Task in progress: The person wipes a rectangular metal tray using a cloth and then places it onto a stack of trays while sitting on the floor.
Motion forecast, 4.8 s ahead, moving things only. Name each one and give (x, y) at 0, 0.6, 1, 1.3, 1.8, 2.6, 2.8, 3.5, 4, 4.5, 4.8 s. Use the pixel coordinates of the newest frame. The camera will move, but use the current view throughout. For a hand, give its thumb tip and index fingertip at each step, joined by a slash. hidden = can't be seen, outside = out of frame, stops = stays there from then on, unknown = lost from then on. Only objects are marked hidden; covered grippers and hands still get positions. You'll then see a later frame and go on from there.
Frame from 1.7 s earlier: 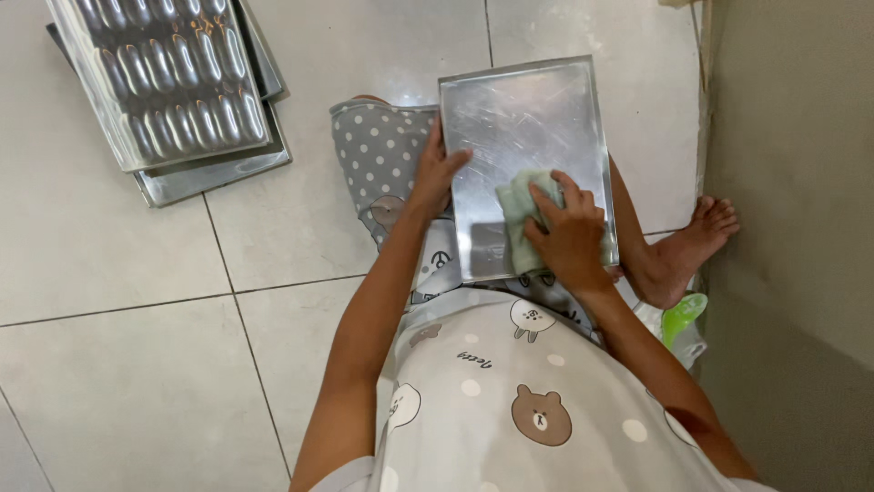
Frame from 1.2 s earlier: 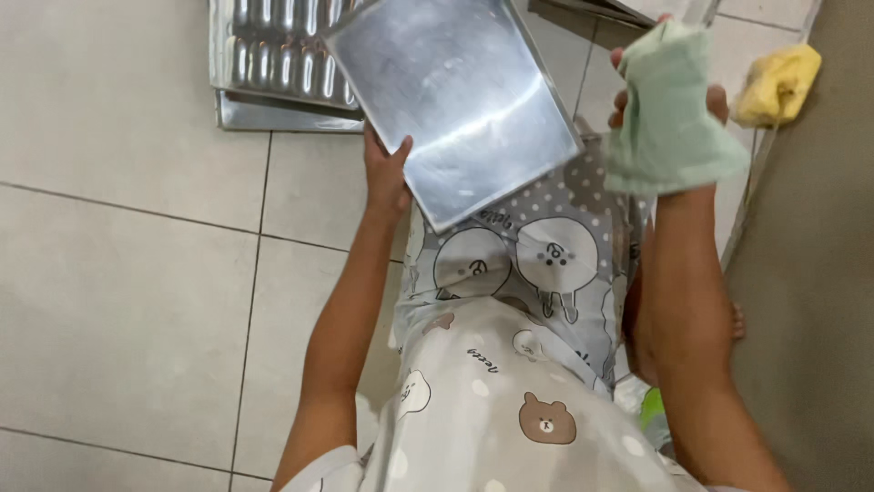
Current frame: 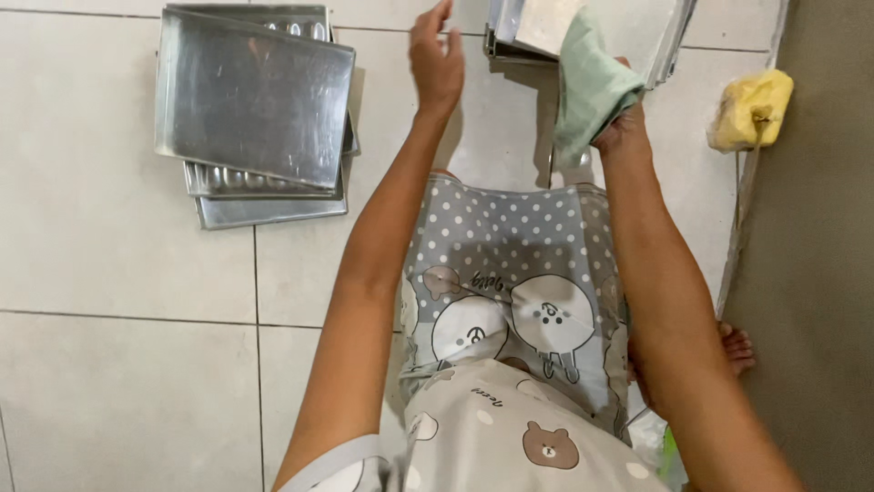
shiny rectangular metal tray: (557, 21) outside outside outside (614, 94) (602, 233) (599, 241) (582, 237) (577, 237) (574, 234) (578, 242)
light green cloth: (591, 85) (652, 117) (645, 118) (652, 123) (678, 131) (657, 255) (595, 243) (542, 228) (535, 269) (533, 260) (534, 234)
left hand: (452, 28)/outside outside outside outside unknown
right hand: (579, 79)/(572, 45) (653, 97)/(628, 29) (649, 95)/(624, 31) (658, 97)/(634, 31) (660, 103)/(651, 39) (660, 241)/(670, 205) (592, 234)/(604, 213) (535, 223)/(550, 197) (533, 260)/(538, 235) (530, 254)/(536, 227) (530, 228)/(538, 203)

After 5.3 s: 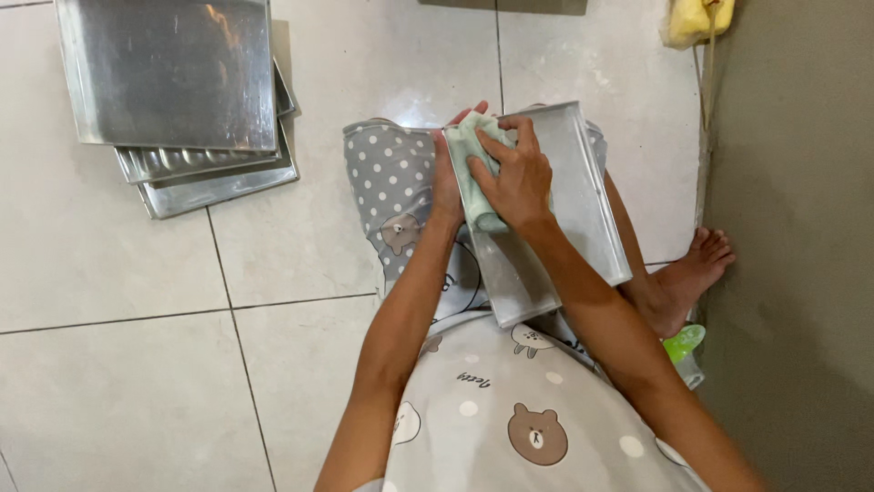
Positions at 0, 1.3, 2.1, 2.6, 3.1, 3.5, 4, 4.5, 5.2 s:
shiny rectangular metal tray: (539, 213) (574, 203) (566, 197) (521, 206) (514, 193) (512, 194) (513, 194) (512, 200) (520, 191)
light green cloth: (486, 169) (532, 160) (601, 162) (496, 195) (500, 193) (532, 165) (454, 180) (454, 222) (538, 150)
left hand: (439, 126)/(465, 105) (472, 203)/(479, 176) (479, 157)/(475, 138) (429, 167)/(435, 152) (416, 152)/(424, 135) (411, 154)/(421, 138) (393, 147)/(431, 137) (393, 147)/(427, 137) (437, 204)/(425, 154)
right hand: (472, 161)/(477, 131) (517, 142)/(529, 123) (591, 142)/(606, 126) (489, 180)/(499, 158) (484, 180)/(493, 157) (523, 156)/(535, 136) (440, 172)/(449, 147) (430, 213)/(436, 184) (527, 132)/(536, 115)

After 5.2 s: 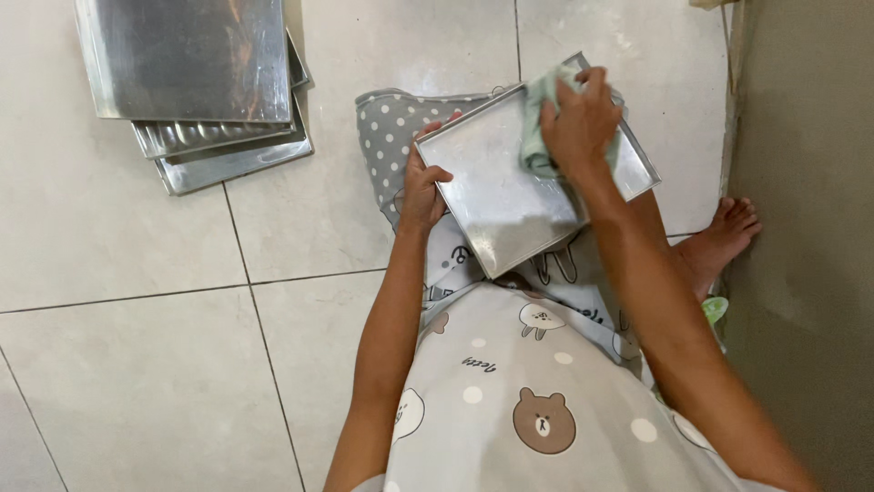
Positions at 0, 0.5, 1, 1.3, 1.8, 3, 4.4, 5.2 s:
shiny rectangular metal tray: (537, 164) (538, 171) (593, 163) (594, 173) (586, 173) (575, 159) (567, 160) (574, 169)
light green cloth: (554, 123) (505, 161) (543, 167) (545, 128) (587, 150) (537, 111) (533, 109) (561, 174)
left hand: (452, 178)/(441, 127) (462, 179)/(439, 137) (504, 127)/(492, 109) (520, 137)/(502, 104) (516, 134)/(500, 99) (508, 124)/(503, 95) (513, 128)/(491, 95) (519, 171)/(493, 128)
right hand: (544, 104)/(553, 86) (497, 149)/(502, 128) (526, 156)/(532, 132) (533, 108)/(538, 96) (587, 135)/(598, 117) (532, 96)/(542, 66) (530, 95)/(538, 72) (560, 162)/(571, 136)

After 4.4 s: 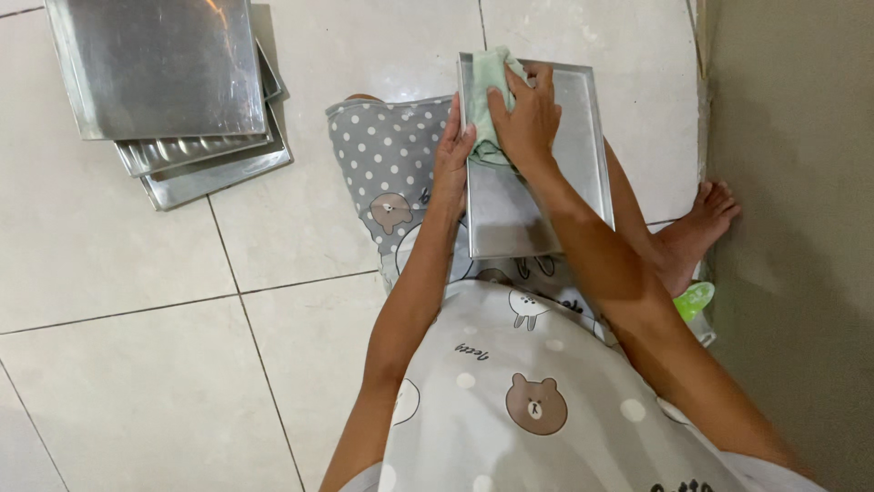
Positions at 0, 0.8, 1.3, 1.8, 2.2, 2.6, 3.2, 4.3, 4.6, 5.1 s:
shiny rectangular metal tray: (535, 156) (546, 164) (547, 163) (532, 174) (538, 166) (538, 169) (543, 140) (550, 150) (548, 147) (560, 155)
light green cloth: (498, 108) (532, 169) (575, 123) (570, 162) (528, 139) (564, 126) (506, 126) (540, 129) (522, 171) (523, 107)
left hand: (478, 127)/(458, 96) (492, 169)/(464, 128) (491, 174)/(467, 125) (483, 187)/(459, 137) (479, 181)/(459, 127) (482, 183)/(460, 130) (483, 126)/(465, 97) (483, 139)/(469, 106) (485, 133)/(472, 103) (495, 142)/(482, 112)
right hand: (493, 94)/(501, 71) (530, 157)/(540, 131) (582, 101)/(592, 95) (579, 144)/(582, 140) (516, 130)/(534, 101) (566, 96)/(579, 95) (501, 113)/(512, 79) (537, 126)/(542, 98) (517, 169)/(522, 134) (509, 94)/(520, 68)

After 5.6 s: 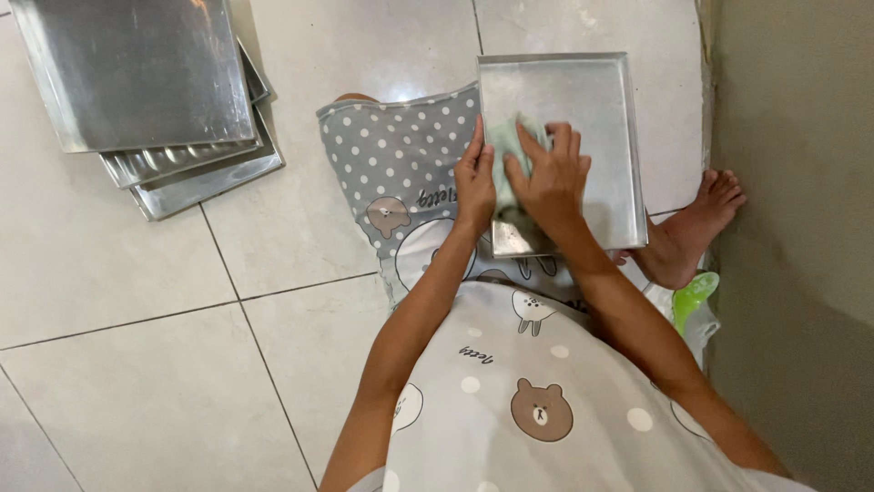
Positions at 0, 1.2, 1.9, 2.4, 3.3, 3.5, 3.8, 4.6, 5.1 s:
shiny rectangular metal tray: (561, 154) (550, 160) (564, 195) (583, 176) (577, 146) (571, 151) (544, 145) (466, 132) (468, 139)
light green cloth: (516, 167) (508, 208) (508, 169) (550, 115) (534, 127) (602, 116) (504, 142) (412, 171) (393, 136)
left hand: (488, 145)/(478, 116) (463, 105)/(460, 74) (466, 124)/(481, 109) (508, 191)/(484, 156) (489, 135)/(477, 115) (491, 134)/(467, 112) (464, 117)/(432, 87) (353, 124)/(348, 95) (351, 125)/(346, 92)
right hand: (508, 159)/(518, 127) (500, 199)/(505, 168) (491, 161)/(493, 136) (543, 95)/(545, 75) (532, 107)/(537, 80) (599, 91)/(611, 74) (489, 136)/(515, 93) (399, 179)/(403, 128) (386, 134)/(381, 95)

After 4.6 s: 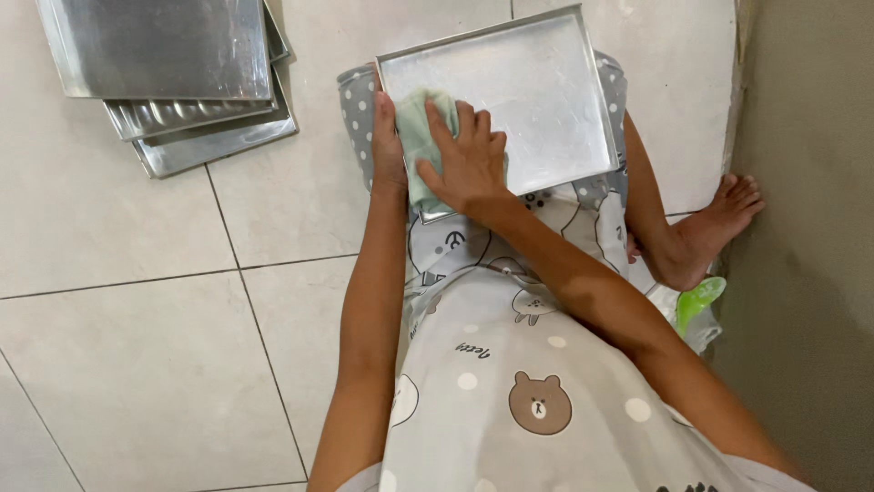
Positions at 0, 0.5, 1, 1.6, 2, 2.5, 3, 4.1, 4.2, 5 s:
shiny rectangular metal tray: (497, 112) (499, 119) (508, 134) (496, 129) (497, 122) (500, 122) stops
light green cloth: (437, 148) (421, 109) (430, 120) (565, 91) (597, 94) (518, 165) (512, 97) (449, 102) (423, 118) (439, 131)
left hand: (382, 92)/(377, 62) (378, 94)/(375, 59) (381, 97)/(385, 63) (413, 99)/(382, 59) (415, 103)/(382, 63) (412, 100)/(383, 63) (429, 118)/(392, 59) (388, 91)/(383, 59) (383, 93)/(382, 62) (399, 95)/(379, 65)
right hand: (423, 155)/(432, 102) (414, 107)/(413, 65) (422, 118)/(422, 101) (569, 72)/(577, 53) (580, 97)/(596, 61) (494, 197)/(500, 155) (490, 125)/(486, 90) (433, 126)/(434, 81) (415, 146)/(410, 100) (436, 139)/(433, 102)

